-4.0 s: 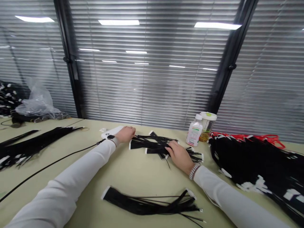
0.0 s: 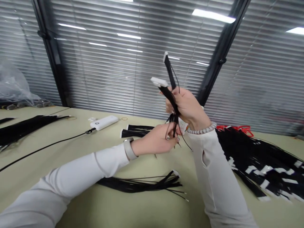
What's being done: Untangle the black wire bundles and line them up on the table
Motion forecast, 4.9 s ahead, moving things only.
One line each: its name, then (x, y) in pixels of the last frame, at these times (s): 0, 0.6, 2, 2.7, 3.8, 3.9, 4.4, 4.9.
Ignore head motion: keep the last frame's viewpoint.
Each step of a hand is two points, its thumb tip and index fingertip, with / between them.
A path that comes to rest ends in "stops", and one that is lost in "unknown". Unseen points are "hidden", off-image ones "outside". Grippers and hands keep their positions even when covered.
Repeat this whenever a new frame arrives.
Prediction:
long black wire bundle with white connectors: (138, 186) (138, 186) (138, 186) (138, 186) (138, 186) (138, 186) (141, 189) (150, 171)
short black wire bundle with white connectors: (175, 106) (148, 111) (145, 138) (144, 138) (153, 141) stops
left hand: (178, 140)/(182, 137) (147, 90)/(154, 95) (128, 134)/(126, 130) (124, 133)/(127, 134) (121, 128)/(123, 130) (119, 132)/(122, 132) (112, 182)/(105, 181) (118, 166)/(110, 173)
right hand: (171, 89)/(163, 94) (146, 104)/(145, 106) (164, 142)/(166, 137) (164, 141)/(162, 140) (167, 140)/(164, 140) (171, 146)/(167, 146) (180, 182)/(174, 174) (193, 172)/(190, 167)

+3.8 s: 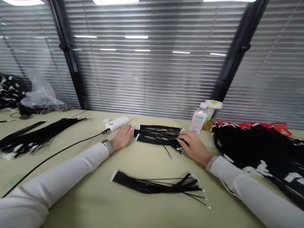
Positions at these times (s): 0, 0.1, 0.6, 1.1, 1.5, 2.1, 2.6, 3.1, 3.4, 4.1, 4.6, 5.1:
long black wire bundle with white connectors: (154, 187) (154, 187) (155, 193) (164, 176) (174, 180) (184, 170) (186, 170) (182, 176) (178, 163) (183, 156) (186, 165) (182, 168)
left hand: (132, 130)/(134, 132) (131, 134)/(134, 134) (126, 185)/(119, 183) (131, 169)/(124, 175) (137, 161)/(127, 174) (169, 180)/(158, 181) (167, 169)/(162, 169) (162, 150)/(157, 156) (155, 137)/(151, 143) (157, 143)/(158, 149) (153, 146)/(155, 152) (150, 147)/(148, 155)
right hand: (180, 142)/(177, 142) (185, 148)/(181, 148) (198, 189)/(191, 180) (214, 180)/(210, 174) (247, 196)/(240, 201) (232, 161)/(233, 159) (220, 174)/(215, 164) (211, 190)/(207, 189) (222, 185)/(214, 176) (251, 164)/(242, 150) (245, 166)/(238, 157) (242, 174)/(232, 156)

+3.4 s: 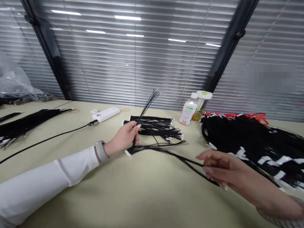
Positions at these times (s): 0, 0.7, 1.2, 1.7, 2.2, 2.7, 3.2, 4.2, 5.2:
long black wire bundle with white connectors: (164, 151) (169, 144) (171, 152) (167, 155) (161, 156) (162, 157) (161, 167) (166, 184) (147, 171)
left hand: (142, 126)/(138, 132) (144, 132)/(146, 138) (139, 135)/(142, 141) (138, 136)/(135, 144) (140, 143)/(139, 137) (142, 135)/(142, 134) (150, 146)/(145, 148) (148, 183)/(159, 179) (121, 152)/(112, 163)
right hand: (204, 169)/(197, 161) (232, 149)/(226, 136) (227, 151)/(221, 143) (223, 159)/(216, 142) (207, 158)/(202, 149) (211, 160)/(203, 150) (222, 166)/(208, 142) (201, 187)/(189, 146) (172, 126)/(173, 141)

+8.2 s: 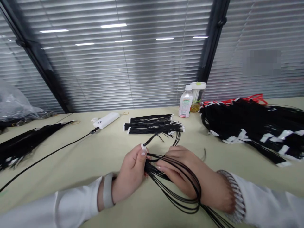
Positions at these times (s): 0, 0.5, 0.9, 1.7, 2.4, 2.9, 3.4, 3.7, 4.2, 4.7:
long black wire bundle with white connectors: (172, 181) (176, 189) (178, 191) (176, 183) (177, 189) (177, 189) (178, 191) (175, 185) stops
left hand: (145, 147)/(146, 161) (151, 156)/(150, 169) (153, 156)/(151, 170) (151, 145)/(151, 160) (155, 153)/(155, 170) (156, 153)/(155, 171) (159, 155)/(157, 172) (153, 148)/(153, 163) (152, 148)/(151, 163) (151, 150)/(151, 163)
right hand: (159, 165)/(166, 177) (159, 173)/(176, 182) (161, 172)/(168, 182) (200, 118)/(191, 105) (172, 155)/(174, 164) (172, 156)/(176, 166) (170, 159)/(177, 168) (173, 158)/(175, 154) (169, 170)/(181, 180) (161, 168)/(170, 178)

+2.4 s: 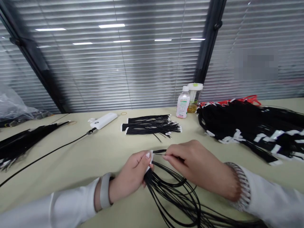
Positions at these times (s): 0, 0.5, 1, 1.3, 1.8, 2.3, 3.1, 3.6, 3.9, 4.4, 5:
long black wire bundle with white connectors: (173, 189) (173, 189) (174, 191) (171, 185) (171, 185) (171, 183) (172, 185) (175, 189) (172, 185) (172, 183) (174, 190)
left hand: (152, 154)/(151, 170) (153, 154)/(152, 171) (155, 155)/(154, 172) (150, 149)/(150, 164) (149, 149)/(148, 163) (148, 150)/(148, 163) (151, 152)/(148, 165) (154, 153)/(151, 168) (152, 148)/(151, 163) (150, 148)/(150, 162) (153, 159)/(152, 173)
right hand: (168, 155)/(171, 164) (169, 156)/(173, 166) (166, 160)/(173, 168) (170, 158)/(171, 154) (166, 171)/(177, 180) (158, 169)/(166, 178) (155, 168)/(161, 176) (159, 170)/(168, 179) (178, 155)/(181, 162) (210, 101)/(206, 87) (165, 155)/(172, 165)

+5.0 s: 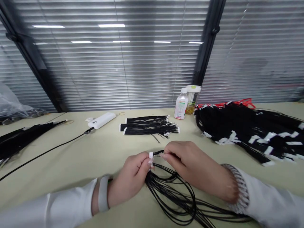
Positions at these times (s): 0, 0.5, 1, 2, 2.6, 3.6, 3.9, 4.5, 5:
long black wire bundle with white connectors: (172, 189) (173, 193) (174, 198) (168, 181) (166, 179) (170, 184) (171, 183) (172, 187) (173, 190)
left hand: (152, 158)/(151, 172) (154, 161)/(151, 175) (155, 166)/(147, 178) (145, 147)/(145, 161) (143, 146)/(144, 160) (146, 155)/(143, 169) (150, 150)/(145, 163) (150, 150)/(148, 165) (151, 151)/(149, 167)
right hand: (164, 154)/(171, 164) (163, 155)/(169, 165) (163, 158)/(166, 166) (165, 166)/(175, 175) (163, 170)/(175, 174) (154, 174)/(167, 181) (158, 171)/(165, 180) (171, 175)/(177, 184) (176, 173)/(177, 180)

